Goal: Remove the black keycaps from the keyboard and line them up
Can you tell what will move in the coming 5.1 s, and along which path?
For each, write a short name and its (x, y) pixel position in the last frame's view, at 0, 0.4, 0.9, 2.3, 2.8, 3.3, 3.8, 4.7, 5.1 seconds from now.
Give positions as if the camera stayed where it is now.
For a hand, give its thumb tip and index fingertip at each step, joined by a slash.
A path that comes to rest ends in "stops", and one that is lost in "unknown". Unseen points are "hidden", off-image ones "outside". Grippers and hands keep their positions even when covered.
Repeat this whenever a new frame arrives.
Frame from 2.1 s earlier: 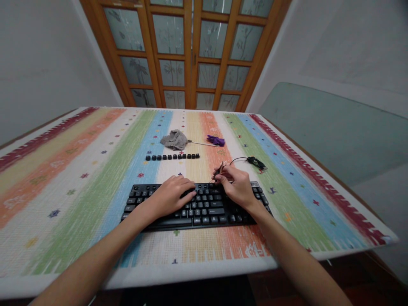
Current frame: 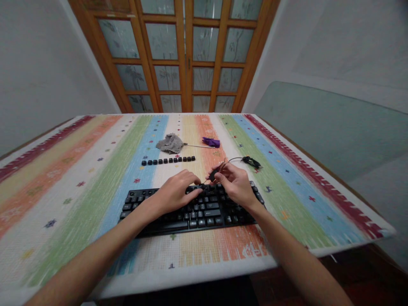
wire keycap puller with black handle: (214, 173) (215, 170) (218, 168) (223, 167) (220, 173) (220, 170) (218, 171) (220, 169) (214, 176)
black keycap: (201, 185) (199, 163) (199, 157) hidden (197, 158) stops
left hand: (201, 190)/(200, 188) (197, 165)/(197, 163) (198, 159)/(197, 158) (197, 164)/(198, 163) (198, 202)/(199, 194) (197, 205)/(199, 193) (197, 205)/(200, 193) (196, 200)/(198, 191) (204, 198)/(202, 191)
right hand: (214, 174)/(213, 172) (212, 173)/(212, 171) (214, 172)/(215, 173) (219, 171)/(220, 171) (215, 178)/(219, 179) (215, 172)/(217, 173) (215, 174)/(216, 174) (218, 167)/(219, 168) (212, 179)/(211, 178)

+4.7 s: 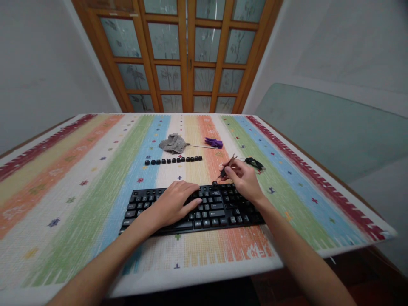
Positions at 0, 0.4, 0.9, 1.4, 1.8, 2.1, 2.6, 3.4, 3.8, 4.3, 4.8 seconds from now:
wire keycap puller with black handle: (225, 170) (219, 176) (224, 173) (229, 169) (232, 166) (232, 166) (231, 167) (218, 173) (181, 183) (130, 182) (132, 183)
black keycap: (215, 183) (211, 186) (208, 185) (207, 158) (205, 155) (204, 156) stops
left hand: (201, 201)/(202, 191) (209, 198)/(207, 191) (208, 189)/(207, 185) (206, 160)/(206, 158) (205, 157)/(205, 157) (205, 158)/(204, 157) (205, 158)/(204, 156) (156, 170)/(157, 171) (136, 178)/(141, 184) (123, 180)/(132, 184) (121, 187)/(131, 187)
right hand: (224, 168)/(224, 168) (218, 180)/(216, 179) (226, 173)/(223, 171) (233, 166)/(231, 165) (236, 164)/(233, 163) (236, 164)/(233, 162) (234, 165)/(232, 163) (217, 173)/(216, 172) (180, 186)/(181, 186) (121, 190)/(128, 190) (123, 191)/(131, 191)

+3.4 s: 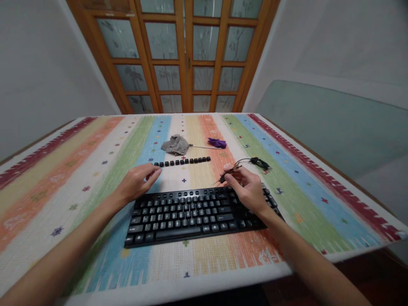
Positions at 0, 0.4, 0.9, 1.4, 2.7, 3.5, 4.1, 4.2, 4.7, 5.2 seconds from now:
wire keycap puller with black handle: (225, 176) (187, 188) (135, 188) (137, 188) (140, 188) (145, 180) (144, 173) (145, 172) (149, 169) (156, 163)
black keycap: hidden hidden hidden hidden hidden (137, 202) (141, 188) (140, 186) (142, 184) (146, 174)
left hand: (160, 174)/(161, 175) (140, 183)/(145, 188) (127, 185)/(136, 188) (126, 193)/(135, 192) (133, 191)/(137, 194) (136, 208)/(138, 204) (138, 193)/(143, 188) (138, 191)/(142, 186) (141, 189)/(143, 185) (145, 178)/(147, 174)
right hand: (225, 176)/(224, 174) (187, 191)/(187, 190) (125, 197)/(133, 196) (127, 198)/(136, 197) (134, 196)/(139, 197) (138, 183)/(143, 187) (137, 174)/(146, 176) (139, 171)/(147, 173) (142, 172)/(148, 175) (149, 164)/(155, 168)

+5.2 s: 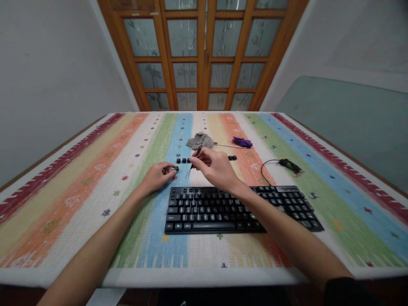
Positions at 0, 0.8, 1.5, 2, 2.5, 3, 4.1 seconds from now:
wire keycap puller with black handle: (195, 158) (187, 171) (180, 181) (180, 182) (181, 180) (181, 183) (184, 173)
left hand: (176, 171)/(177, 169) (177, 169)/(178, 166) (176, 169)/(179, 165) (176, 169)/(178, 166) (177, 169)/(178, 166) (176, 170)/(177, 166) (174, 188)/(177, 190)
right hand: (190, 159)/(193, 163) (180, 179)/(183, 180) (176, 190)/(181, 190) (175, 190)/(180, 192) (176, 187)/(180, 187) (177, 190)/(179, 192) (179, 176)/(182, 179)

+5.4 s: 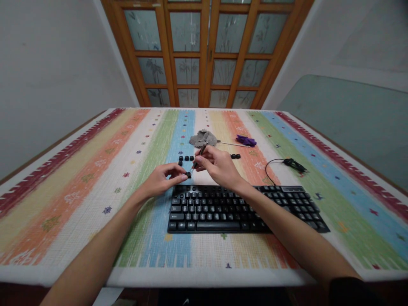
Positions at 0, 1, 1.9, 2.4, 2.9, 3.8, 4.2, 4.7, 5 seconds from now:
wire keycap puller with black handle: (198, 157) (199, 156) (202, 152) (209, 147) (204, 152) (193, 171) (194, 173) (200, 179) (200, 183)
black keycap: (189, 175) (193, 173) (183, 159) (185, 162) stops
left hand: (187, 178)/(186, 177) (191, 177)/(191, 175) (183, 162)/(183, 157) (185, 164)/(186, 161) (185, 164)/(185, 162) (184, 164)/(186, 164) (185, 182)/(186, 184) (181, 187)/(185, 189) (179, 188)/(185, 189)
right hand: (194, 158)/(197, 160) (196, 161)/(197, 162) (199, 156)/(198, 155) (205, 151)/(205, 148) (200, 159)/(202, 161) (188, 182)/(189, 179) (188, 185)/(191, 183) (195, 186)/(197, 186) (197, 189)/(197, 186)

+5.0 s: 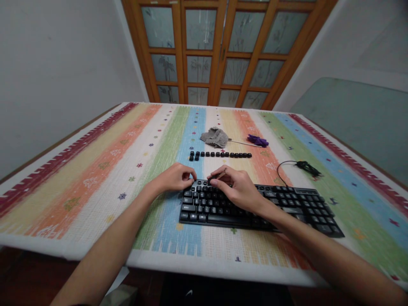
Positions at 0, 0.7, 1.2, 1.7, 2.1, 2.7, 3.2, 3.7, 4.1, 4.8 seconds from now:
wire keycap puller with black handle: (214, 177) (207, 175) (203, 176) (202, 166) (209, 161) (214, 158) (224, 154) stops
black keycap: hidden hidden hidden hidden (199, 182) (205, 177) (208, 173) (210, 176) (207, 170) (211, 175)
left hand: (190, 181)/(196, 183) (191, 181)/(195, 183) (192, 182)/(195, 183) (191, 181)/(195, 182) (195, 182)/(199, 182) (205, 180)/(202, 176) (207, 176)/(205, 174) (211, 178)/(208, 178) (206, 170)/(203, 172) (210, 177)/(209, 176)
right hand: (211, 182)/(210, 179) (203, 182)/(205, 183) (200, 184)/(200, 185) (199, 170)/(201, 172) (204, 160)/(207, 163) (212, 159)/(213, 160) (221, 155)/(221, 157) (220, 160)/(219, 162) (225, 151)/(223, 152) (222, 156)/(220, 160)

